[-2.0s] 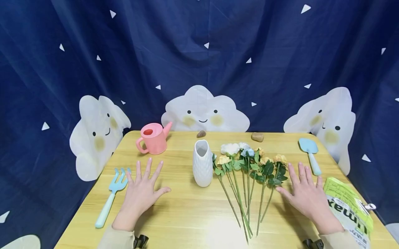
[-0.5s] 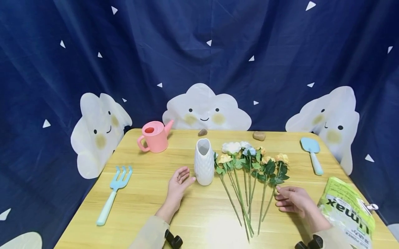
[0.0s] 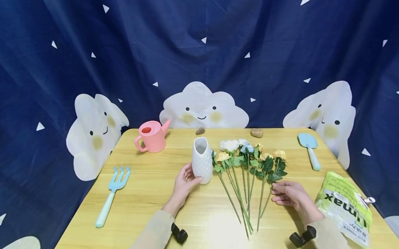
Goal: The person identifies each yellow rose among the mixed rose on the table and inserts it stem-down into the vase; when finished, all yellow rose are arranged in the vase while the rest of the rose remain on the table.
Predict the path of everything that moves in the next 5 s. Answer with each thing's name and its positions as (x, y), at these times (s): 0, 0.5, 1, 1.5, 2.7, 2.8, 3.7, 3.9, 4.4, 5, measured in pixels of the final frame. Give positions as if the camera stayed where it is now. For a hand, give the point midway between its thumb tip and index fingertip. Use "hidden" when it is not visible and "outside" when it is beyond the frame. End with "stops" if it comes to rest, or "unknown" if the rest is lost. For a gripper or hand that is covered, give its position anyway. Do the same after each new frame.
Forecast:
yellow rose: (274, 176) (275, 177) (277, 176) (287, 175) (275, 152) (272, 150) (241, 118) (235, 113) (220, 93) (207, 98)
right hand: (272, 187) (270, 188) (274, 188) (285, 184) (271, 165) (269, 163) (236, 135) (230, 130) (215, 111) (204, 117)

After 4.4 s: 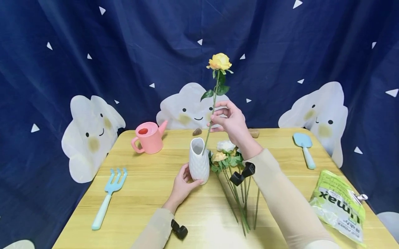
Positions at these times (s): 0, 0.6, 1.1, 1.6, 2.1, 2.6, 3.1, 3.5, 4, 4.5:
yellow rose: (216, 93) (203, 99) (198, 106) (191, 112) (193, 114) (189, 118) (185, 124) (184, 126) (187, 134) (197, 144)
right hand: (211, 111) (200, 117) (198, 123) (196, 132) (196, 133) (193, 135) (191, 139) (191, 140) (199, 143) (212, 143)

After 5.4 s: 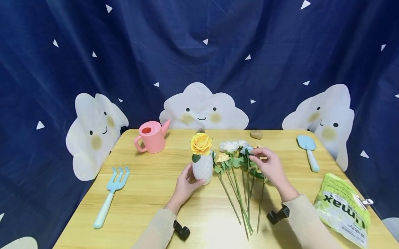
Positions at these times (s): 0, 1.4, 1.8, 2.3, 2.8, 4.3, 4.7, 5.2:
yellow rose: (263, 185) (263, 185) (263, 179) (266, 174) (267, 163) (240, 115) (244, 97) (240, 85)
right hand: (250, 155) (265, 188) (260, 188) (264, 183) (265, 170) (238, 121) (238, 106) (229, 98)

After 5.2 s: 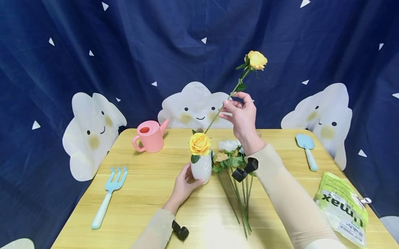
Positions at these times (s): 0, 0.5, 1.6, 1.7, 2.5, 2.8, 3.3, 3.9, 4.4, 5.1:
yellow rose: (239, 84) (235, 82) (210, 105) (209, 105) (205, 116) (199, 123) (195, 121) stops
right hand: (228, 97) (225, 96) (208, 123) (206, 124) (205, 133) (210, 138) (220, 144) (241, 162) (258, 173) (256, 177)

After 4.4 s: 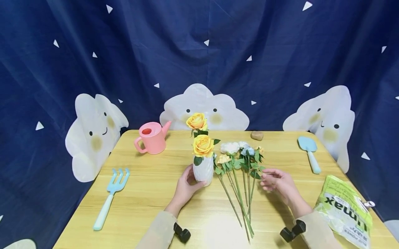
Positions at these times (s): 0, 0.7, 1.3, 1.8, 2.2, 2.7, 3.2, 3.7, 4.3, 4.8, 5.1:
yellow rose: (256, 172) (256, 172) (255, 172) (256, 172) (258, 170) (262, 164) (271, 155) (264, 137) (250, 114) (247, 91) (241, 87)
right hand: (260, 175) (258, 179) (253, 179) (253, 181) (257, 180) (260, 176) (268, 167) (261, 154) (245, 131) (239, 107) (232, 104)

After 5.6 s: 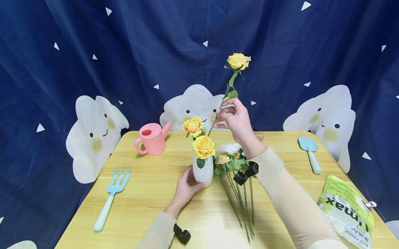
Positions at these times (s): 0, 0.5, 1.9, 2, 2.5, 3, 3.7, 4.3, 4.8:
yellow rose: (228, 90) (219, 96) (209, 115) (209, 117) (208, 122) (204, 117) stops
right hand: (220, 109) (214, 116) (208, 137) (208, 139) (209, 142) (213, 149) (230, 157) (235, 172) (235, 179)

